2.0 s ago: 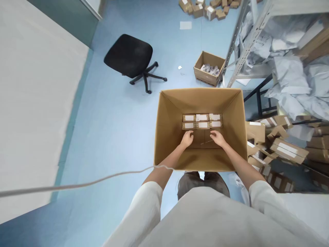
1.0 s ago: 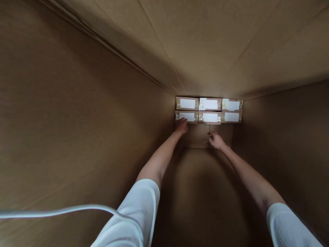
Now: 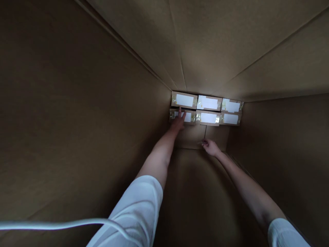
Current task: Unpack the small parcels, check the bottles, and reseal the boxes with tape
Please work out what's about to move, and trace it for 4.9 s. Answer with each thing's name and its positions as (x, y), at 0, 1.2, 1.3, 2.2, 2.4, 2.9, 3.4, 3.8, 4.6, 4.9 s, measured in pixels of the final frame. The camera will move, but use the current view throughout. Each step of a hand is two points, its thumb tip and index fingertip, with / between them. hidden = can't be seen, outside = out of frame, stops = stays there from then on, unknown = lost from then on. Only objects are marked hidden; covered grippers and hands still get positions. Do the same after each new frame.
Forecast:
small brown parcel with white labels: (182, 117) (182, 121) (182, 121) (188, 139) (201, 158) hidden hidden hidden outside outside
left hand: (184, 128)/(186, 113) (185, 123)/(183, 113) (185, 122)/(183, 112) (187, 146)/(190, 122) (193, 157)/(201, 129) outside unknown
right hand: (203, 145)/(200, 142) (203, 149)/(201, 148) (203, 149)/(202, 148) (200, 149)/(201, 129) (210, 160)/(209, 135) outside unknown

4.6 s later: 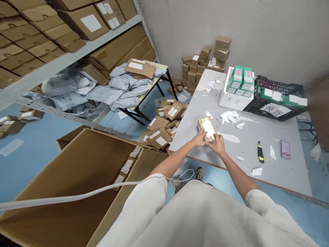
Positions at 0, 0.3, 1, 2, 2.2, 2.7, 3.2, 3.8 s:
small brown parcel with white labels: (207, 128) (207, 128) (222, 172) stops
left hand: (205, 142)/(208, 132) (201, 139)/(205, 130) (137, 165)/(137, 155) (114, 184)/(114, 181) (122, 181)/(122, 178) (132, 180)/(132, 177) (137, 179)/(136, 175) (137, 182)/(137, 178)
right hand: (207, 142)/(214, 135) (208, 139)/(212, 134) (148, 158)/(148, 152) (124, 170)/(122, 167) (132, 168)/(129, 166) (142, 167)/(138, 166) unknown

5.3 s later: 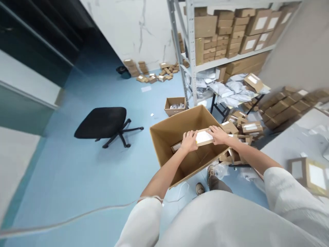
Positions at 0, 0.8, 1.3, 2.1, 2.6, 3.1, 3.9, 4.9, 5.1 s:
small brown parcel with white labels: (204, 137) (263, 152) (277, 154) outside stops
small brown parcel with white labels: (197, 141) (197, 141) (197, 141) (197, 141) (197, 141) (197, 141) (197, 141) (220, 140) (221, 142)
left hand: (196, 148)/(198, 132) (248, 158)/(254, 144) (266, 160)/(260, 148) (234, 148)/(235, 142) (201, 149)/(202, 144) (198, 151)/(196, 147) (207, 155)/(207, 153) (208, 157)/(209, 154) (209, 157)/(209, 155)
right hand: (215, 144)/(206, 133) (267, 162)/(263, 149) (273, 168)/(268, 158) (246, 148)/(240, 142) (218, 144)/(213, 139) (209, 146)/(205, 140) (215, 149)/(213, 144) (215, 144)/(213, 141) (217, 148)/(214, 142)

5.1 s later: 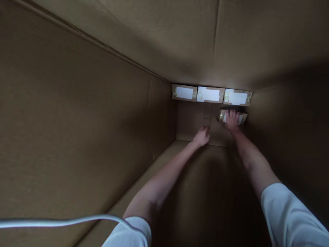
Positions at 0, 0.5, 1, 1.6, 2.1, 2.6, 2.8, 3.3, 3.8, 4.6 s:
small brown parcel with white labels: (233, 117) (219, 121) (238, 207) hidden outside outside outside outside outside outside
left hand: (208, 134)/(210, 128) (206, 129)/(206, 110) (206, 180)/(218, 152) unknown
right hand: (222, 120)/(226, 110) (210, 127)/(210, 109) (216, 177)/(219, 148) unknown

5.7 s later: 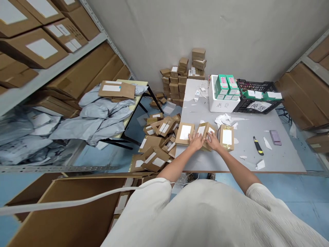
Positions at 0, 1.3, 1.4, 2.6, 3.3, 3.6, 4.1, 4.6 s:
small brown parcel with white labels: (226, 137) (226, 137) (226, 137) (224, 134) (220, 135) (220, 134) (236, 136) (251, 139)
left hand: (205, 138)/(203, 134) (199, 143)/(198, 133) (205, 141)/(205, 133) (224, 138)/(219, 132) (220, 143)/(218, 136) (219, 141)/(216, 135) (232, 143)/(231, 135) (249, 149)/(246, 140)
right hand: (206, 139)/(207, 132) (207, 137)/(206, 132) (212, 136)/(211, 131) (227, 139)/(228, 133) (226, 140)/(225, 136) (226, 142)/(224, 136) (242, 141)/(239, 134) (256, 146)/(253, 139)

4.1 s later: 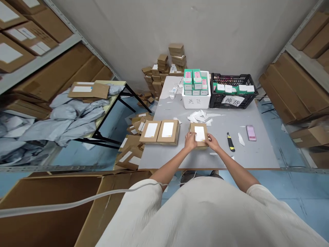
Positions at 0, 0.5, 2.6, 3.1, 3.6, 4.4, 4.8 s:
small brown parcel with white labels: (199, 134) (216, 137) (215, 137) stops
left hand: (195, 143)/(196, 134) (214, 149)/(213, 138) unknown
right hand: (205, 140)/(205, 133) (222, 144)/(221, 137) (225, 131)/(228, 127) (227, 134)/(229, 131) (231, 139)/(230, 137) (230, 142)/(232, 140) (235, 137)/(235, 136)

